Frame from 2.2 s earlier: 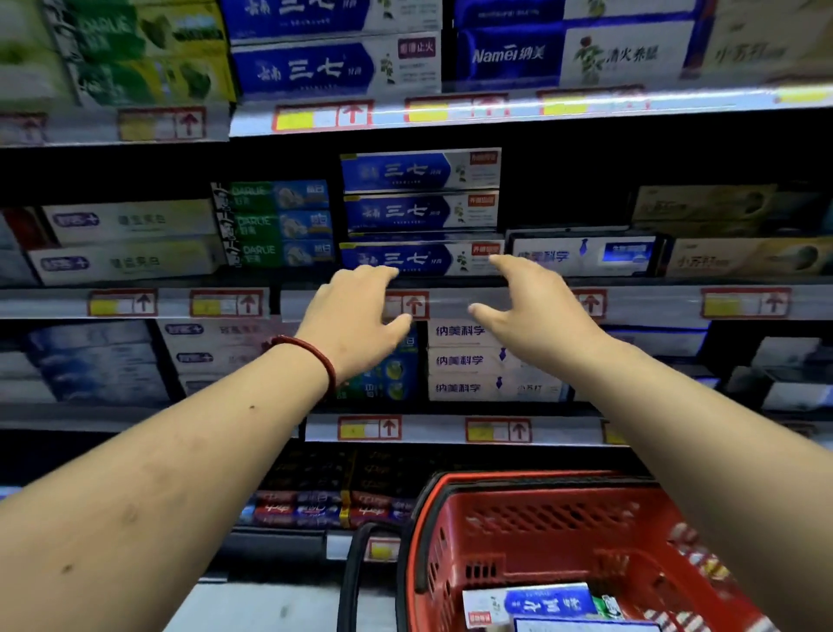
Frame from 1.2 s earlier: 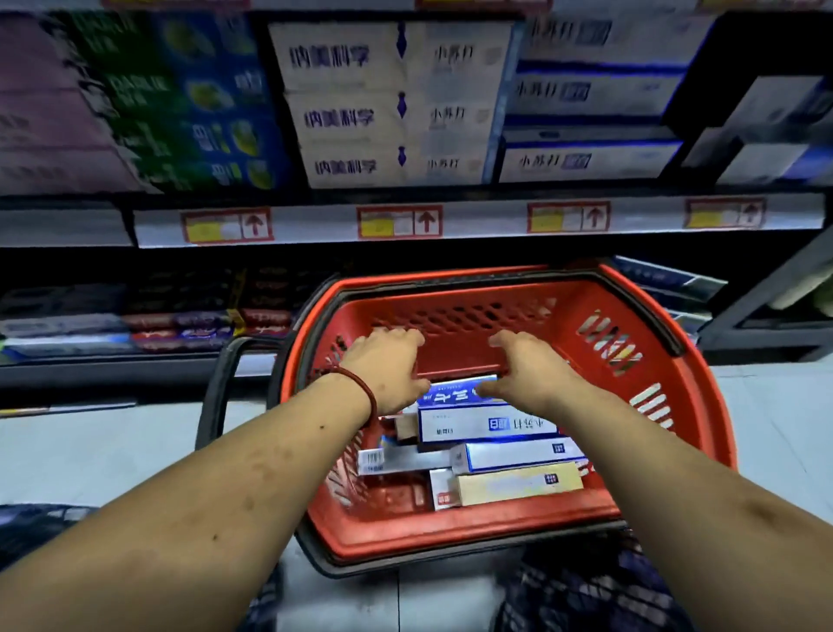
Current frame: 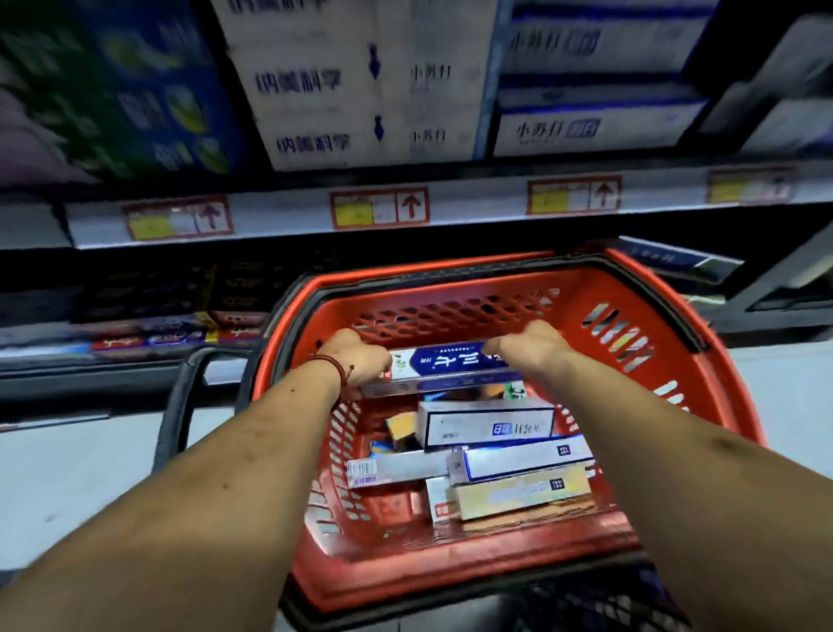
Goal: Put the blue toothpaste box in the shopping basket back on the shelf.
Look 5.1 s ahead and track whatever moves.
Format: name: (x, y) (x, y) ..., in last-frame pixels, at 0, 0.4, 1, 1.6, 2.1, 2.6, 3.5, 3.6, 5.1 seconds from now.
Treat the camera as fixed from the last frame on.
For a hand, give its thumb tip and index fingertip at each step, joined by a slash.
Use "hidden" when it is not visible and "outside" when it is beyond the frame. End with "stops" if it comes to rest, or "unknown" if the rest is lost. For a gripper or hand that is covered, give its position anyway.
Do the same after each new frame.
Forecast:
blue and white Sanqi toothpaste box: (440, 365) (405, 266) (267, 171) (288, 182) (217, 117) (222, 102) outside outside outside
left hand: (388, 361)/(381, 366) (328, 268)/(310, 275) (123, 188)/(124, 171) (256, 319)/(273, 244) (243, 193)/(253, 190) outside outside outside outside
right hand: (482, 343)/(508, 350) (484, 238)/(510, 254) (377, 187)/(419, 128) (353, 90)/outside (246, 280)/(236, 144) (387, 163)/(388, 115) outside outside outside

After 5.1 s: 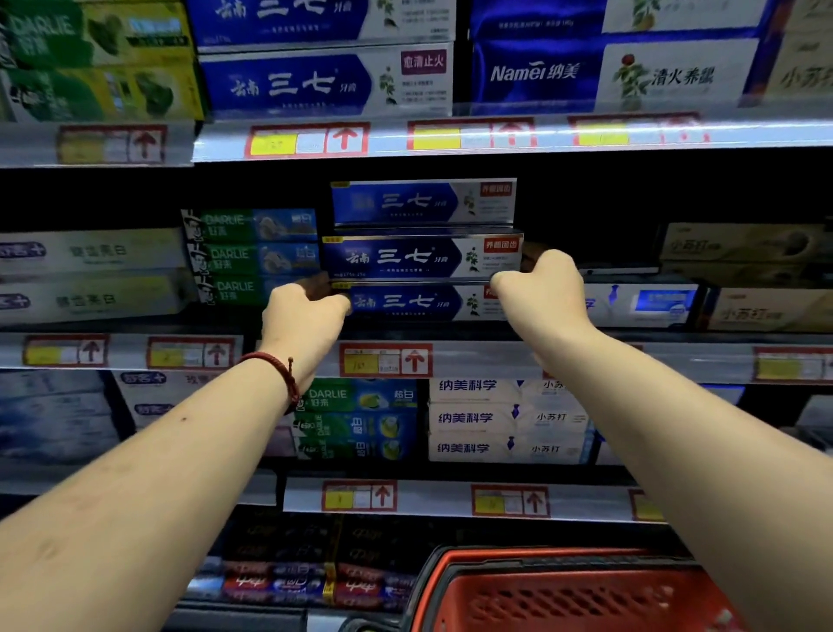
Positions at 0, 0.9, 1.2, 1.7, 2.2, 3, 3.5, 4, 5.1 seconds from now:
yellow baking soda toothpaste box: outside outside outside outside outside (602, 558) (571, 517) (586, 497) (568, 489)
left hand: (352, 302)/(349, 282) (504, 517)/(482, 441) outside/(528, 589) outside outside (527, 560)/(525, 546) (487, 480)/(479, 489) (500, 479)/(497, 474) (501, 471)/(481, 456)
right hand: (501, 287)/(518, 283) (555, 519)/(556, 441) outside/(594, 596) outside outside (690, 576)/(694, 560) (667, 510)/(695, 539) (684, 503)/(714, 480) (643, 531)/(657, 507)

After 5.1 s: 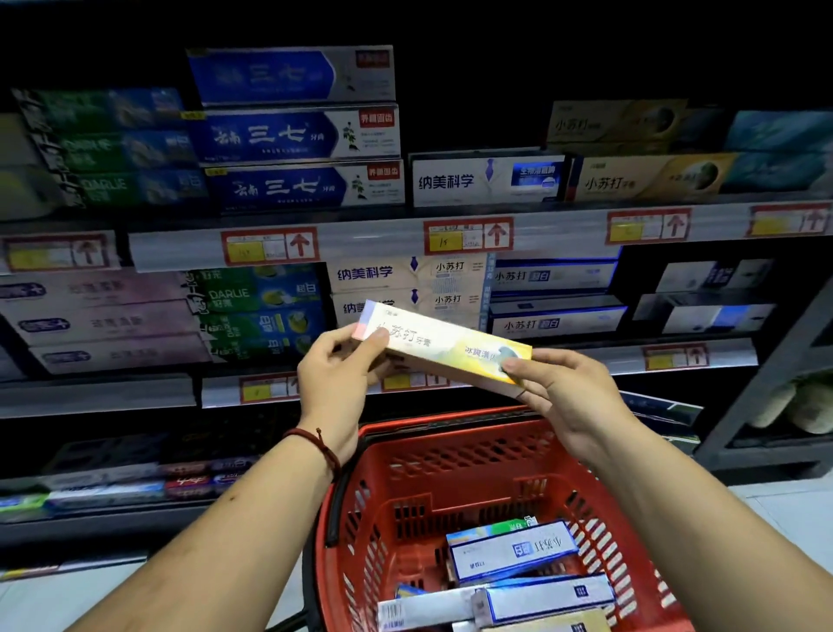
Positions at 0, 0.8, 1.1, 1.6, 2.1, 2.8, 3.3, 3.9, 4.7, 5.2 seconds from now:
yellow baking soda toothpaste box: (445, 347) (517, 270) (598, 176) (668, 111) (661, 130) stops
white toothpaste box with blue edges: (513, 551) (513, 551) (513, 551) (513, 551) (513, 551) (513, 551) (513, 551) (513, 551) (506, 539) (519, 429)
left hand: (385, 336)/(370, 329) (439, 302)/(430, 251) (525, 204)/(514, 156) (587, 148)/(581, 136) (600, 164)/(589, 165) (584, 231)/(563, 177) (550, 430)/(524, 363) (483, 564)/(476, 520) (460, 547)/(459, 536) (452, 463)/(459, 460)
right hand: (502, 370)/(520, 355) (597, 277)/(592, 257) (684, 188)/(678, 168) (757, 130)/(755, 128) (733, 173)/(727, 170) (661, 205)/(690, 155) (577, 420)/(589, 350) (566, 571)/(557, 512) (545, 534)/(551, 523) (585, 424)/(582, 410)

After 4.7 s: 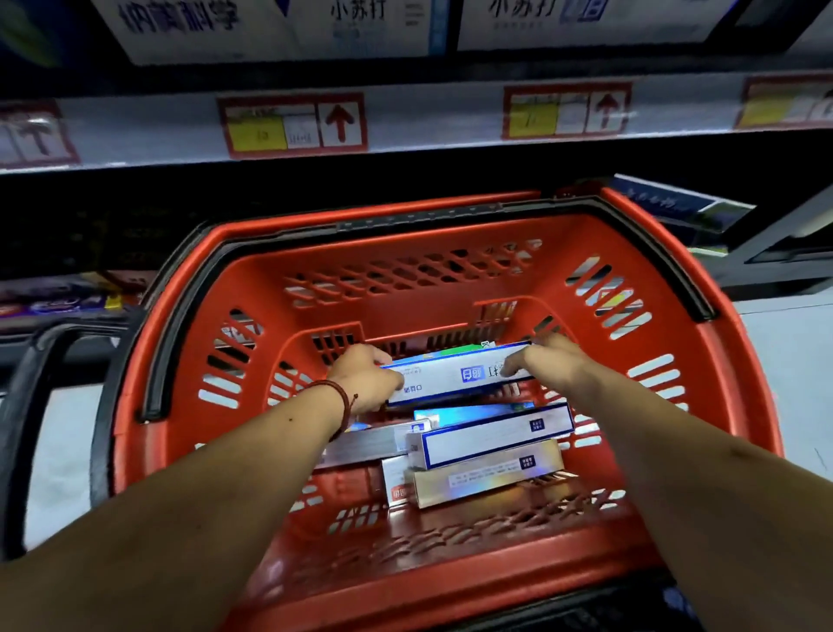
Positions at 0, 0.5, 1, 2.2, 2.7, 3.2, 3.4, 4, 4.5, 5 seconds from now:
white toothpaste box with blue edges: (456, 373) (490, 232) (521, 174) outside outside outside outside outside stops
left hand: (397, 384)/(397, 372) (359, 294)/(373, 287) (397, 300)/(414, 257) outside (433, 21)/outside outside outside outside (506, 2)/outside (506, 23)/outside
right hand: (505, 370)/(514, 356) (633, 218)/(636, 186) outside (567, 23)/outside outside outside outside outside outside outside

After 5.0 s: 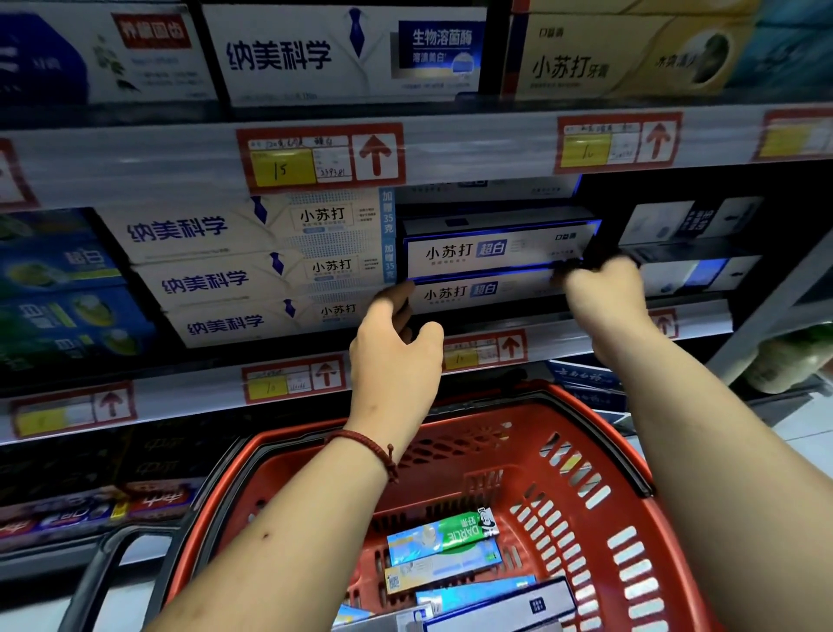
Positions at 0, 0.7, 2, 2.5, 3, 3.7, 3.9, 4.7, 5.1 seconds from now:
white toothpaste box with blue edges: (498, 611) (498, 611) (462, 591) (453, 538) (452, 438) (505, 319) (507, 285) (551, 319) (492, 399)
left hand: (427, 322)/(412, 279) (420, 475)/(402, 404) (440, 626)/(427, 593) (380, 530)/(397, 526) (369, 424)/(378, 424) (415, 351)/(392, 310) (414, 317)/(388, 271) (516, 442)/(490, 369) (471, 387)/(442, 333)
right hand: (556, 274)/(560, 251) (464, 470)/(475, 380) (464, 617)/(463, 578) (513, 586)/(505, 542) (533, 457)/(533, 411) (608, 312)/(611, 303) (620, 284)/(620, 267) (559, 299)/(563, 276) (479, 357)/(462, 324)

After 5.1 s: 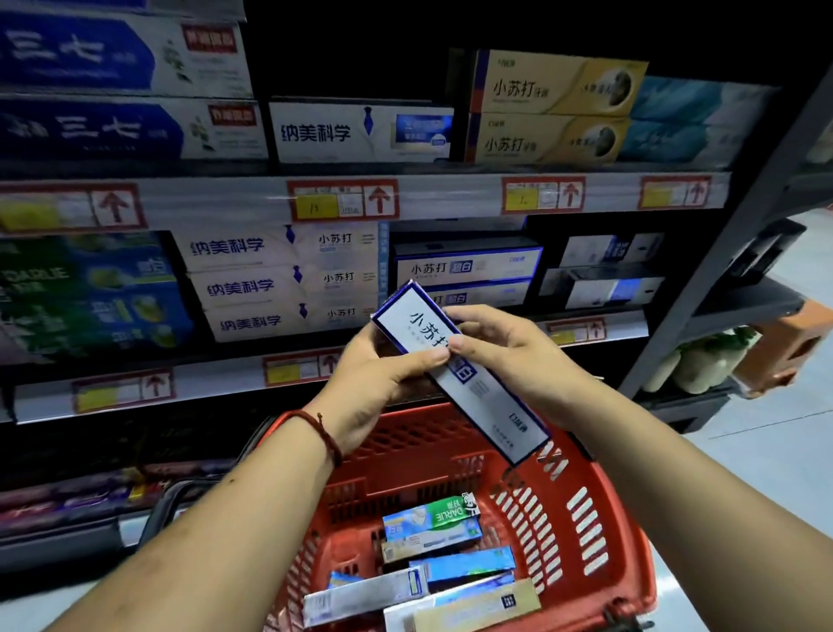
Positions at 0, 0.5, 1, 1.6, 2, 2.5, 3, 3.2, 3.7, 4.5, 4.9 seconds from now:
white toothpaste box with blue edges: (461, 373) (439, 307) (484, 268) (480, 233) (474, 233) (474, 233) (474, 233) (474, 233) hidden hidden hidden
silver-white toothpaste box with barcode: (366, 594) (366, 594) (366, 594) (366, 594) (366, 594) (366, 594) (366, 594) (366, 594) (366, 594) (392, 541) (411, 535)
left hand: (445, 360)/(424, 326) (415, 318)/(370, 300) (426, 295)/(387, 268) (429, 279)/(403, 238) (435, 288)/(402, 247) (417, 290)/(393, 252) (419, 361)/(408, 336) (417, 444)/(410, 412) (397, 581)/(394, 545) (349, 593)/(377, 567) (376, 550)/(387, 556)
right hand: (451, 339)/(439, 317) (502, 325)/(510, 312) (545, 259)/(561, 254) (534, 248)/(542, 224) (522, 259)/(530, 233) (526, 263)/(527, 241) (465, 351)/(481, 324) (442, 443)/(451, 391) (428, 560)/(423, 506) (430, 553)/(424, 514) (443, 538)/(438, 508)

